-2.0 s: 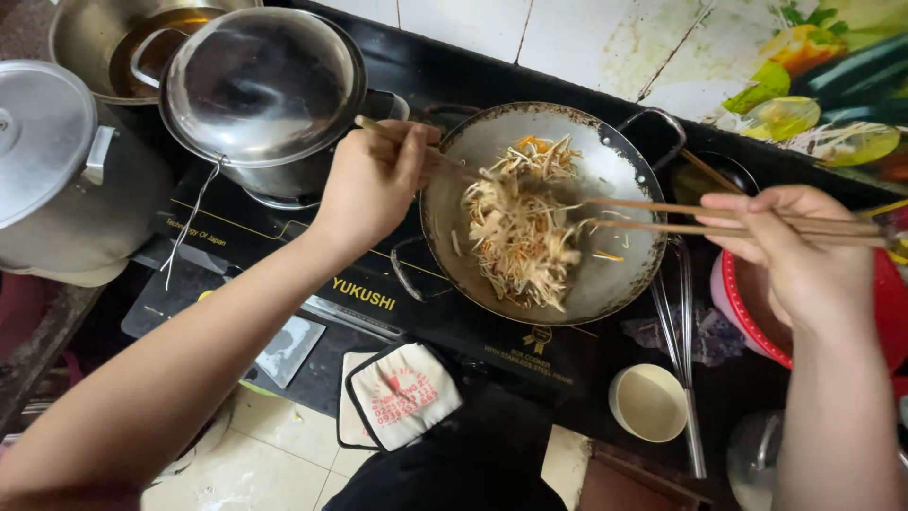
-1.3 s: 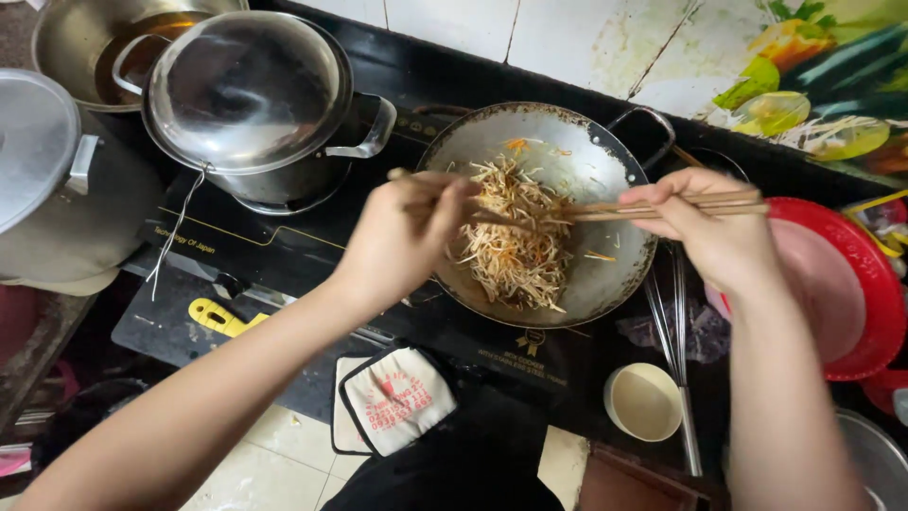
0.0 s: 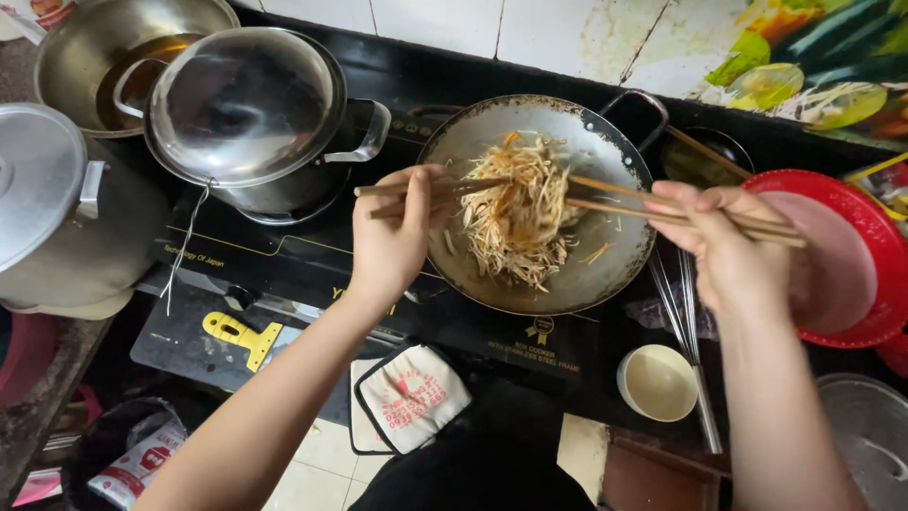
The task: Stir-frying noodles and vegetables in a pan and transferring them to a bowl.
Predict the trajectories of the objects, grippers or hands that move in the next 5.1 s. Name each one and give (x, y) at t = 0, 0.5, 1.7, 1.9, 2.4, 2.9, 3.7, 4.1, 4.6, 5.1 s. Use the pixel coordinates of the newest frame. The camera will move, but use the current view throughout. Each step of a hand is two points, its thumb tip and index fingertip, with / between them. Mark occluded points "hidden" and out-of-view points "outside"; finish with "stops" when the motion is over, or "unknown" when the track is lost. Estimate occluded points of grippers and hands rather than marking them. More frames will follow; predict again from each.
pair of wooden chopsticks: (430, 194) (408, 221) (452, 193) (450, 187) (459, 230) (428, 240) (475, 200) (481, 214) (484, 195) (491, 214)
pair of wooden chopsticks: (684, 212) (681, 239) (656, 223) (692, 230) (694, 227) (643, 254) (663, 224) (664, 195) (639, 200) (667, 262)
stir-fried noodles and shredded vegetables: (519, 210) (512, 215) (542, 201) (554, 201) (572, 213) (568, 227) (562, 230) (567, 224) stops
left hand: (421, 176)/(442, 176) (399, 195)/(414, 201) (437, 174)/(455, 174) (434, 170)/(455, 169) (452, 216)/(467, 217) (428, 226)/(444, 222) (487, 187)/(492, 185) (487, 202)/(490, 205) (494, 183)/(495, 187) (506, 207)/(510, 212)
right hand: (690, 201)/(695, 204) (688, 214)/(682, 214) (657, 209)/(655, 216) (689, 215)/(688, 233) (682, 220)/(671, 226) (648, 255)/(637, 269) (646, 221)/(636, 227) (652, 194)/(638, 197) (641, 207)/(627, 214) (660, 254)/(652, 268)

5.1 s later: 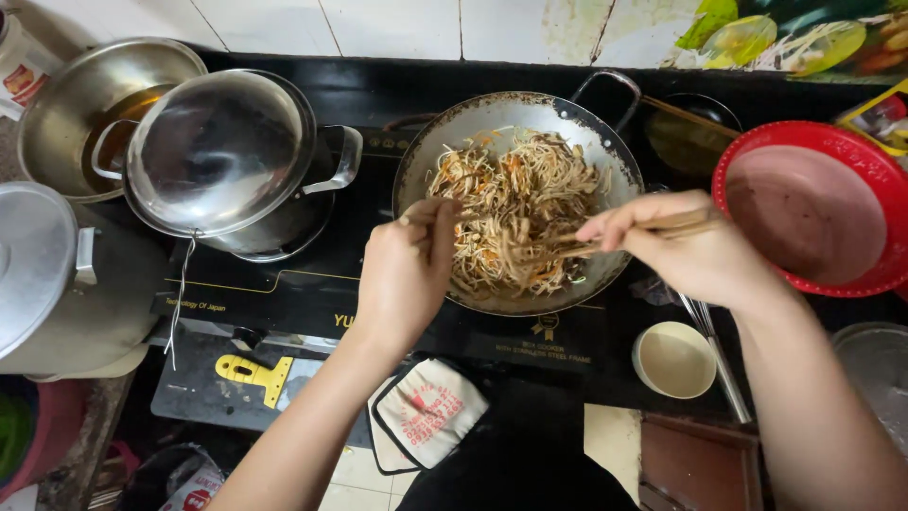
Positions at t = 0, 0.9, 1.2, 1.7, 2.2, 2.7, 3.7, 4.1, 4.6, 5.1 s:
pair of wooden chopsticks: (437, 220) (384, 204) (410, 187) (396, 227) (450, 170) (387, 223) (343, 169) (384, 208) (330, 215) (331, 208)
pair of wooden chopsticks: (624, 236) (639, 176) (607, 165) (570, 138) (651, 140) (679, 202) (689, 190) (586, 227) (565, 236) (513, 237)
stir-fried noodles and shredded vegetables: (514, 213) (497, 227) (502, 219) (499, 238) (510, 233) (487, 237) (474, 215) (470, 203) (461, 204) (469, 194)
left hand: (450, 211)/(457, 214) (387, 194)/(392, 194) (417, 179)/(420, 180) (407, 213)/(416, 209) (463, 171)/(470, 162) (400, 216)/(401, 210) (367, 174)/(362, 189) (375, 184)/(385, 196) (325, 197)/(334, 203) (318, 185)/(333, 191)
right hand: (617, 228)/(610, 244) (625, 168)/(611, 178) (600, 161)/(591, 159) (569, 121)/(562, 128) (658, 117)/(648, 120) (665, 177)/(664, 163) (676, 159)/(663, 161) (582, 215)/(576, 218) (541, 226)/(535, 223) (494, 232)/(482, 233)

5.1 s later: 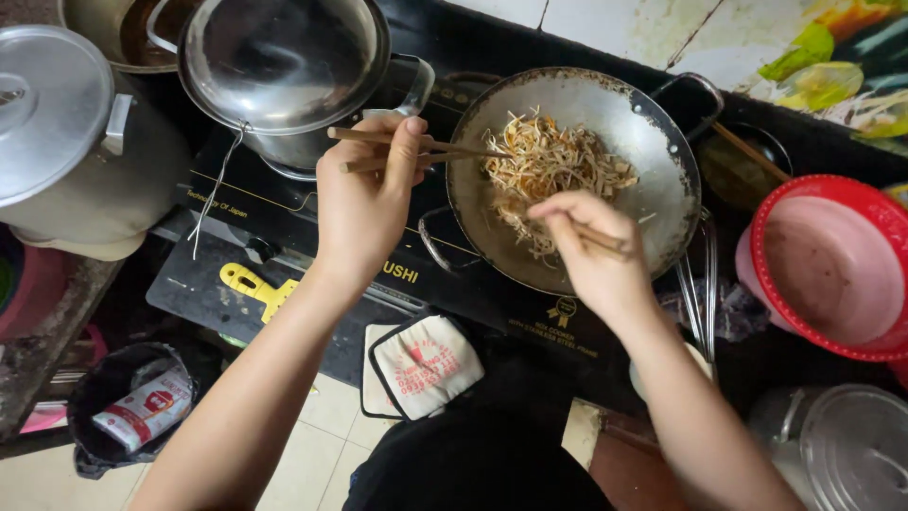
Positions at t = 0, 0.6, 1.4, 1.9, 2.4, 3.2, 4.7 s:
pair of wooden chopsticks: (417, 150) (423, 168) (417, 149) (441, 141) (422, 148) (425, 126) (450, 187)
pair of wooden chopsticks: (579, 229) (621, 239) (782, 204) (745, 232) (753, 231) (747, 201) (631, 243)
stir-fried noodles and shredded vegetables: (553, 173) (559, 169) (566, 190) (566, 190) (566, 190) (558, 191) (573, 205)
left hand: (414, 123)/(421, 133) (436, 142)/(425, 149) (435, 133)/(423, 158) (461, 118)/(446, 140) (433, 128)/(434, 144) (448, 114)/(449, 129) (457, 172)/(466, 171)
right hand: (561, 218)/(548, 217) (612, 221)/(615, 196) (781, 174)/(773, 164) (743, 211)/(732, 198) (754, 211)/(744, 196) (757, 181)/(753, 178) (648, 238)/(638, 253)

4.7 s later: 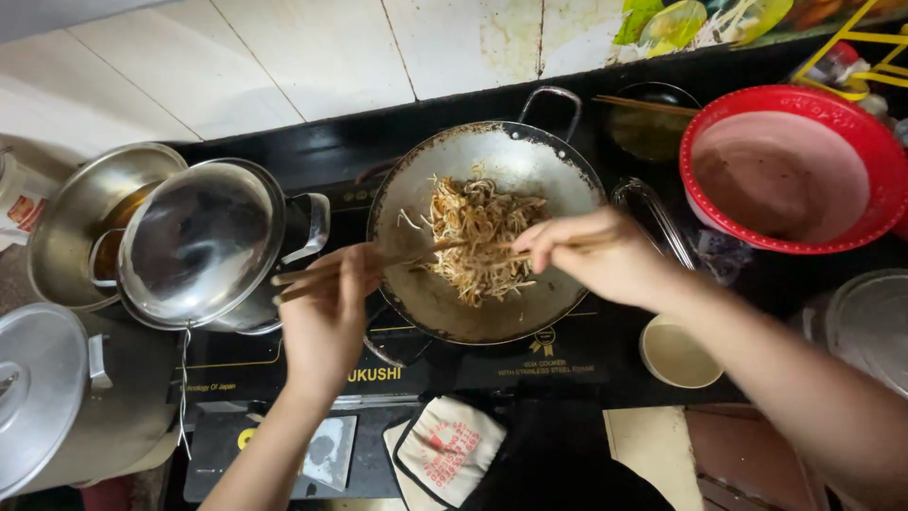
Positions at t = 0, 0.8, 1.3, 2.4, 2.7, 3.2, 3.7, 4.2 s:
pair of wooden chopsticks: (366, 268) (395, 248) (379, 222) (487, 308) stops
pair of wooden chopsticks: (546, 247) (562, 245) (613, 191) (558, 294) stops
stir-fried noodles and shredded vegetables: (482, 236) (477, 231) (468, 233) (480, 205) stops
white pot holder with black trim and red print: (450, 450) (450, 450) (450, 450) (419, 404) (451, 388) (448, 391) (451, 400) (378, 312)
left hand: (358, 256)/(372, 249) (400, 238)/(404, 244) (396, 207)/(401, 207) (473, 392)/(468, 354) (517, 354)/(518, 374) (516, 378)/(484, 358) (438, 393)/(432, 402) (369, 315)/(385, 298)
right hand: (556, 238)/(552, 254) (556, 246)/(543, 261) (587, 182)/(572, 188) (590, 348)/(610, 298) (608, 329)/(629, 290) (607, 327)/(625, 290) (616, 319)/(634, 278) (634, 301)/(644, 271)

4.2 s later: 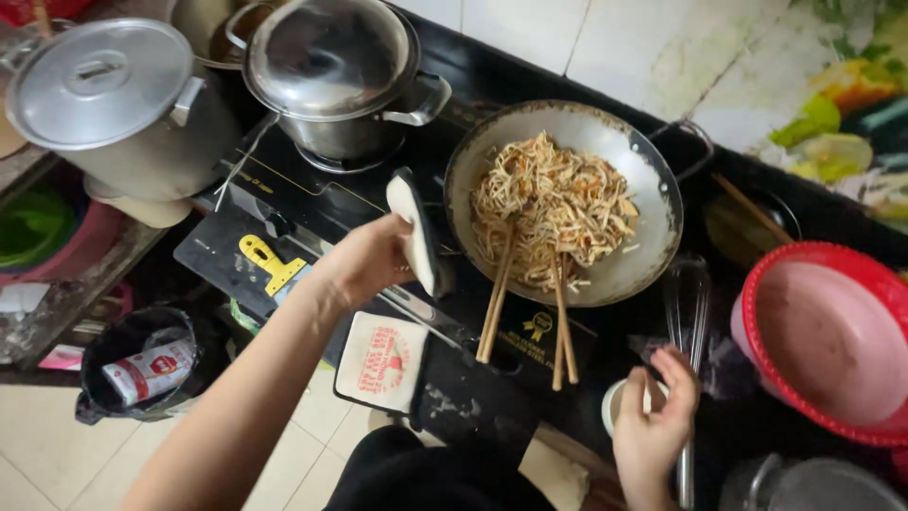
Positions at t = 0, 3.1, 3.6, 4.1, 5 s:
metal wok with two handles: (563, 203) hidden hidden hidden outside
pair of wooden chopsticks: (497, 294) hidden hidden hidden outside
pair of wooden chopsticks: (563, 324) hidden hidden hidden outside
stir-fried noodles and shredded vegetables: (553, 209) hidden hidden hidden outside
white pot holder with black trim and red print: (416, 234) hidden hidden hidden outside
right hand: (634, 372)/(661, 353) outside outside outside outside

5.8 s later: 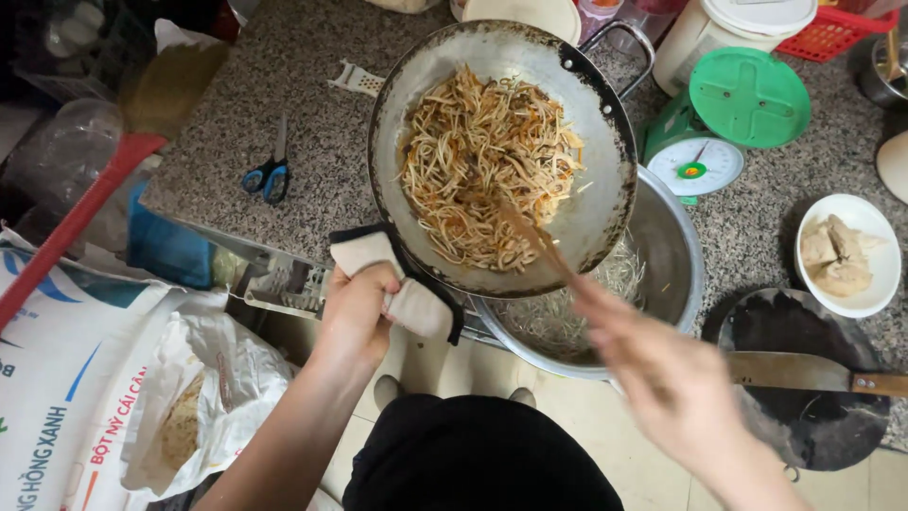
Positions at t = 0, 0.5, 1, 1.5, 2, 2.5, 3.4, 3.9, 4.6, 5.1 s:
metal wok with two handles: (502, 158) (496, 151) (493, 152) (489, 141) (510, 132) (539, 143) (587, 96) (587, 123) (588, 129) (597, 123)
pair of wooden chopsticks: (575, 284) (545, 280) (600, 280) (584, 272) (587, 305) (549, 264) (765, 207) (748, 203) (790, 152) (677, 216)
pair of wooden chopsticks: (582, 280) (556, 273) (608, 263) (590, 256) (595, 291) (556, 257) (776, 205) (758, 199) (798, 147) (686, 212)
stir-fried noodles and shredded vegetables: (488, 168) (482, 156) (494, 180) (504, 181) (528, 184) (540, 213) (560, 300) stops
white pot holder with black trim and red print: (396, 284) (399, 286) (401, 288) (393, 279) (397, 265) (397, 255) (386, 220) (393, 210) (396, 198) (391, 195)
left hand: (394, 281)/(380, 263) (396, 282)/(387, 256) (396, 278)/(388, 256) (392, 264)/(379, 235) (394, 249)/(381, 231) (408, 254)/(395, 233) (395, 215)/(375, 177) (399, 221)/(387, 177) (400, 210)/(393, 161) (402, 205)/(395, 147)
right hand: (596, 352)/(574, 317) (560, 274)/(547, 254) (610, 258)/(599, 251) (610, 262)/(598, 264) (609, 300)/(595, 303) (574, 273)/(561, 273) (728, 276)/(730, 275) (723, 269)/(740, 267) (804, 203)/(792, 199) (694, 242)/(675, 240)

